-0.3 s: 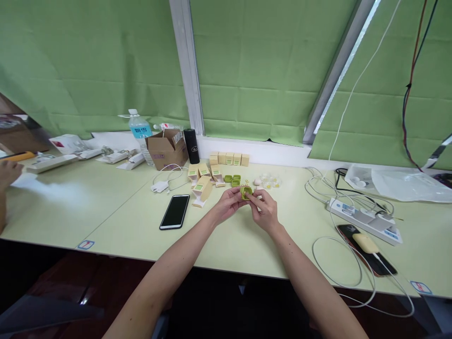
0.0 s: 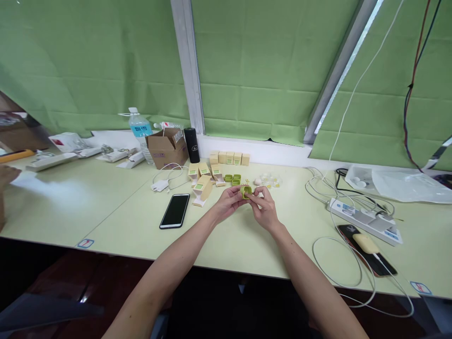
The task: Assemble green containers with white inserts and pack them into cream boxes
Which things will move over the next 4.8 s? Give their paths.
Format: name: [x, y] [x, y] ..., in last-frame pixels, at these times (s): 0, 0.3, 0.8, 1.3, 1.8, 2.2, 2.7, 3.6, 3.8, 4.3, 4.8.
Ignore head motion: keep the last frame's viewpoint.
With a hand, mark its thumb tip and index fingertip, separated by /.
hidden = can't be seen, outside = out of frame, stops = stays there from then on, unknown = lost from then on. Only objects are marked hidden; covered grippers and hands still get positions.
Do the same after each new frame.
green container base: [246, 192] [246, 192] [247, 191] [247, 191] [246, 189] [242, 187] [238, 187] [248, 192] [250, 194] [250, 195] [247, 193]
white rounded insert: hidden hidden hidden hidden hidden [266, 203] [264, 203] [257, 194] [257, 196] [258, 195] [254, 193]
left hand: [242, 195]/[248, 187] [243, 196]/[248, 187] [243, 194]/[248, 187] [243, 193]/[248, 188] [247, 194]/[246, 184] [246, 192]/[241, 182] [235, 183]/[237, 181] [250, 194]/[251, 188] [252, 196]/[252, 190] [254, 199]/[254, 191] [254, 198]/[250, 184]
right hand: [251, 200]/[243, 193] [250, 200]/[242, 195] [251, 199]/[243, 191] [251, 198]/[244, 192] [255, 196]/[250, 189] [280, 185]/[279, 181] [267, 207]/[264, 201] [254, 195]/[251, 195] [254, 197]/[251, 198] [255, 194]/[252, 196] [254, 193]/[249, 197]

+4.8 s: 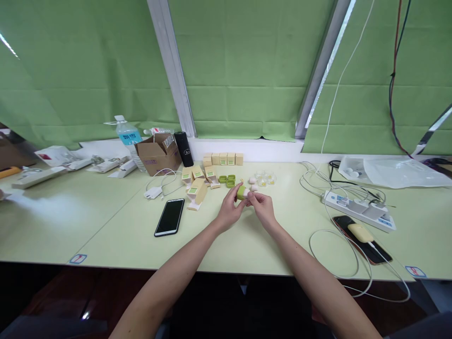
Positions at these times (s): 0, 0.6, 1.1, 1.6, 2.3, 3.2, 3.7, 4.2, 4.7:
green container base: [241, 193] [241, 196] [240, 197] [241, 196] [240, 197] [242, 195] [240, 196] [240, 196] [231, 189]
white rounded insert: [247, 193] [244, 198] [244, 199] [244, 198] [244, 199] [242, 197] [240, 197] [241, 196] [234, 188]
left hand: [248, 198]/[243, 184] [247, 199]/[250, 191] [247, 197]/[248, 189] [247, 199]/[250, 189] [247, 198]/[248, 190] [248, 200]/[248, 191] [246, 199]/[249, 194] [246, 201]/[249, 192] [232, 188]/[235, 182]
right hand: [247, 192]/[244, 197] [247, 201]/[241, 194] [248, 201]/[243, 194] [249, 202]/[243, 194] [248, 203]/[243, 194] [247, 203]/[246, 187] [248, 204]/[242, 192] [248, 203]/[242, 192] [266, 191]/[265, 184]

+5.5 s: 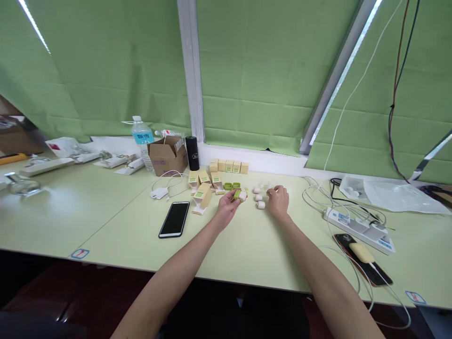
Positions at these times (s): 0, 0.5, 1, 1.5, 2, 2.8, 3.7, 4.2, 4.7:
green container base: [237, 194] [235, 192] [238, 193] [244, 198] [248, 200] [253, 199] [248, 201] [244, 206] [242, 209]
clear plastic container cover: [270, 192] [262, 197] [260, 199] [253, 204] [250, 206] [252, 204] [248, 206] [244, 211] [242, 214]
left hand: [241, 201]/[240, 190] [241, 199]/[238, 187] [242, 200]/[239, 187] [247, 205]/[245, 191] [247, 206]/[246, 191] [243, 200]/[241, 193] [247, 204]/[245, 198] [238, 211]/[243, 197] [230, 206]/[236, 197]
right hand: [271, 193]/[267, 193] [265, 197]/[267, 196] [260, 199]/[260, 193] [255, 199]/[250, 196] [254, 200]/[250, 197] [256, 201]/[253, 195] [249, 205]/[251, 199] [244, 211]/[249, 207] [243, 215]/[246, 206]

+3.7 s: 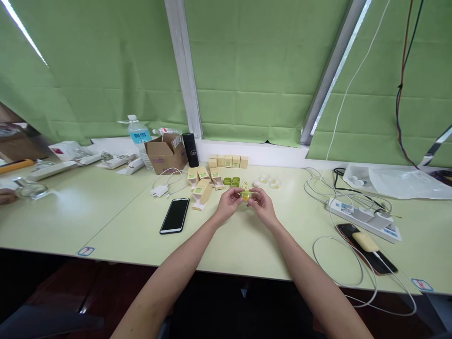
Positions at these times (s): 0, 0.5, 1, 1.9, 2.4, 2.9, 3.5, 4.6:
green container base: [246, 195] [242, 200] [241, 203] [241, 207] stops
clear plastic container cover: [246, 200] [242, 205] [241, 208] stops
cream box with green label: [202, 192] [202, 192] [202, 192] [204, 188] [222, 178] [245, 182] [247, 193] [247, 190]
left hand: [246, 198]/[243, 192] [237, 206]/[242, 192] [230, 201]/[235, 192] [207, 196]/[200, 179] [223, 188]/[218, 172] [242, 196]/[238, 180] [243, 200]/[246, 186] [240, 197]/[245, 186]
right hand: [248, 199]/[249, 192] [243, 205]/[248, 201] [243, 210]/[246, 200] [269, 193]/[270, 190] [255, 197]/[253, 189] [239, 204]/[235, 190] [250, 204]/[248, 183] [249, 198]/[250, 186]

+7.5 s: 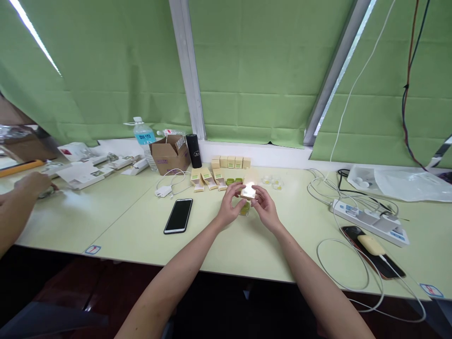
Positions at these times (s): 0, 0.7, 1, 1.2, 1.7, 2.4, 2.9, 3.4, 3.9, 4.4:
green container base: [245, 208] [245, 208] [245, 208] [244, 207] [244, 208] [266, 190] [254, 197] [253, 199] [251, 202] [249, 205]
clear plastic container cover: [244, 213] [244, 213] [244, 213] [243, 212] [244, 213] [260, 190] [250, 198] [250, 202] hidden hidden
cream box with green label: [249, 191] [233, 187] [225, 182] [228, 186] [233, 187] [246, 203] [249, 208] stops
left hand: [246, 199]/[245, 187] [237, 190]/[231, 178] [220, 182]/[221, 176] [222, 183]/[224, 179] [228, 183]/[230, 180] [246, 202]/[247, 190] [248, 209]/[252, 200] [247, 209]/[247, 202] [247, 210]/[248, 203] [248, 210]/[251, 199]
right hand: [252, 199]/[252, 188] [245, 208]/[250, 190] [244, 212]/[247, 197] [244, 213]/[245, 200] [244, 214]/[244, 204] [262, 194]/[265, 185] [253, 203]/[253, 191] [254, 205]/[252, 193] [256, 201]/[252, 201] [255, 202]/[251, 204]

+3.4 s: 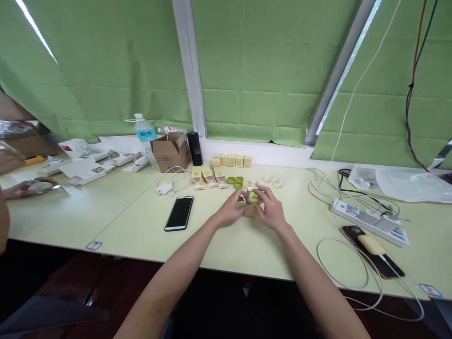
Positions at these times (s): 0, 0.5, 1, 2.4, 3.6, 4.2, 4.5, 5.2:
left hand: [248, 207]/[248, 200] [248, 208]/[249, 202] [249, 209]/[252, 197] [248, 201]/[245, 193] [248, 204]/[247, 203] [245, 205]/[247, 208] [243, 206]/[247, 209] [240, 208]/[247, 190]
right hand: [255, 203]/[253, 191] [257, 199]/[253, 199] [256, 201]/[252, 203] [253, 199]/[258, 197] [254, 204]/[254, 204] [257, 208]/[254, 210] [260, 207]/[254, 210] [253, 209]/[254, 198]

